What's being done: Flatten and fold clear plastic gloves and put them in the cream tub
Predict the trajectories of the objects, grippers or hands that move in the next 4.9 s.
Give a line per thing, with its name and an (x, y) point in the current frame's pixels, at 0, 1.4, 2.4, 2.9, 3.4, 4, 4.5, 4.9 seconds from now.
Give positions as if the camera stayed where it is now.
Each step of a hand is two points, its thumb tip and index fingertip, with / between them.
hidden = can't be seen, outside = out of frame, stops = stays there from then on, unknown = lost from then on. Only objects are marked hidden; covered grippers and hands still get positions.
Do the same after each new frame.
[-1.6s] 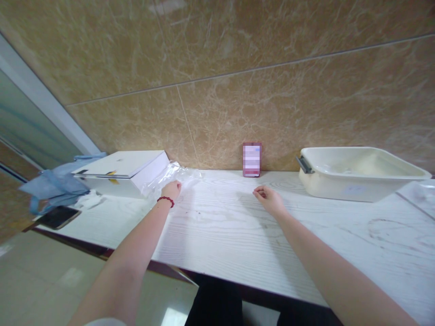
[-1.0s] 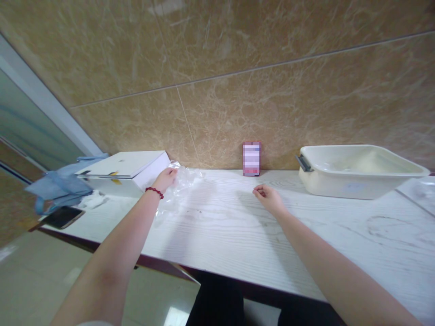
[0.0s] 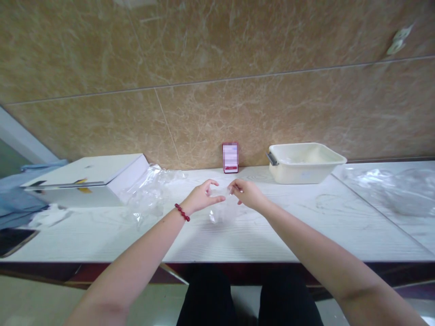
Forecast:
clear plastic glove: (221, 206) (227, 228) (225, 228) (223, 217) (232, 229) (231, 221) (219, 234) (231, 210)
left hand: (222, 196)/(218, 188) (225, 192)/(225, 193) (214, 189)/(217, 195) (220, 207)/(216, 206) (223, 201)/(225, 202) (220, 197)/(223, 199) (215, 201)/(217, 201) (214, 207)/(212, 205)
right hand: (231, 189)/(229, 191) (235, 205)/(236, 189) (242, 198)/(239, 195) (244, 197)/(243, 192) (235, 209)/(237, 185) (246, 216)/(252, 189) (239, 194)/(239, 188) (243, 178)/(246, 181)

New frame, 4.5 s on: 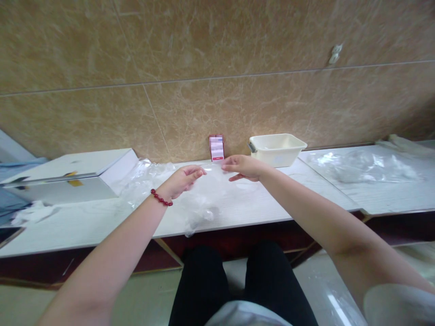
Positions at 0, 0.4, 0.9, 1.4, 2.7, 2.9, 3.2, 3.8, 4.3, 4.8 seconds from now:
clear plastic glove: (207, 197) (217, 184) (219, 147) (218, 162) (227, 189) stops
left hand: (203, 172)/(205, 175) (203, 183)/(202, 183) (206, 155)/(204, 156) (206, 168)/(207, 168) (224, 194)/(225, 189) (244, 212)/(241, 197) (246, 214)/(244, 201) (227, 197)/(224, 187) (231, 194)/(234, 187) unknown
right hand: (221, 167)/(222, 164) (225, 157)/(227, 160) (232, 141)/(232, 144) (233, 169)/(232, 169) (242, 192)/(237, 191) (233, 190)/(227, 188) (232, 190)/(225, 184) (233, 174)/(235, 165) (227, 201)/(230, 190) (227, 202)/(230, 189)

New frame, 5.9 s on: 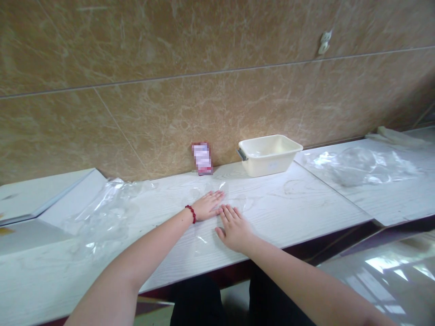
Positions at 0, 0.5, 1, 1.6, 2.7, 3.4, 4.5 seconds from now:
clear plastic glove: (215, 212) (214, 212) (216, 214) (216, 213) (221, 210) (223, 211) (225, 210)
left hand: (223, 210)/(226, 196) (217, 198)/(220, 185) (210, 210)/(212, 197) (212, 243)/(209, 223) (224, 197)/(226, 198) (222, 211)/(225, 204) (219, 211)/(222, 205)

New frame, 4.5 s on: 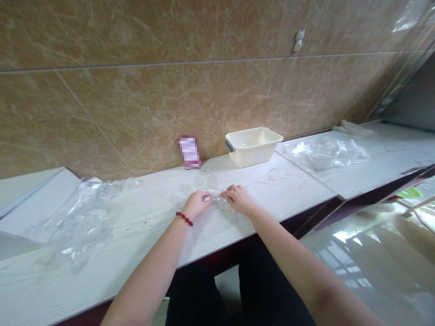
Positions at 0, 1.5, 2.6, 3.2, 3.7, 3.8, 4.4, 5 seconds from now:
clear plastic glove: (215, 200) (216, 197) (216, 199) (216, 199) (215, 198) (214, 198) (210, 199) (201, 202)
left hand: (210, 201)/(212, 195) (216, 195)/(215, 188) (215, 195)/(217, 193) (215, 196)/(215, 197) (214, 200)/(215, 193) (214, 201)/(214, 194) (203, 206)/(198, 188) (176, 196)/(166, 192)
right hand: (228, 197)/(221, 195) (229, 196)/(227, 188) (231, 197)/(223, 195) (231, 194)/(224, 191) (230, 194)/(223, 189) (230, 192)/(224, 187) (229, 199)/(224, 192) (215, 197)/(209, 197)

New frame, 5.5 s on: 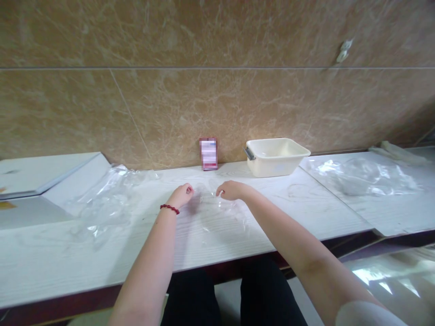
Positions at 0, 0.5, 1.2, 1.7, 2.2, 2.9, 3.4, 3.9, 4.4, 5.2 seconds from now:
left hand: (194, 191)/(194, 192) (203, 191)/(196, 179) (205, 196)/(203, 181) (202, 203)/(203, 196) (202, 196)/(204, 191) (203, 202)/(203, 194) (203, 203)/(203, 194) unknown
right hand: (222, 195)/(216, 197) (209, 195)/(203, 185) (211, 189)/(204, 183) (220, 193)/(216, 197) (219, 194)/(214, 196) (221, 195)/(215, 197) (221, 189)/(217, 191) (220, 195)/(218, 190) (227, 185)/(218, 185) (233, 175)/(225, 174)

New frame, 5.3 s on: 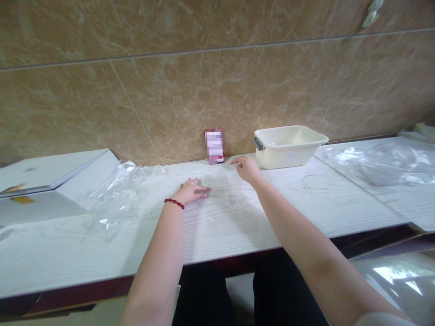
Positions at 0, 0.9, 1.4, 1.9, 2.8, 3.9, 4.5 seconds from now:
clear plastic glove: (220, 197) (227, 209) (230, 228) (236, 239) (232, 221) (225, 211) (227, 211)
left hand: (208, 195)/(208, 189) (209, 203)/(210, 192) (205, 271)/(219, 220) (220, 250)/(231, 235) (216, 225)/(222, 225) (208, 202)/(202, 197) (214, 222)/(207, 208)
right hand: (240, 166)/(231, 165) (242, 234)/(242, 232) (254, 266)/(247, 266) (272, 307)/(247, 267) (251, 221)/(250, 226) (248, 205)/(248, 193) (248, 205)/(248, 194)

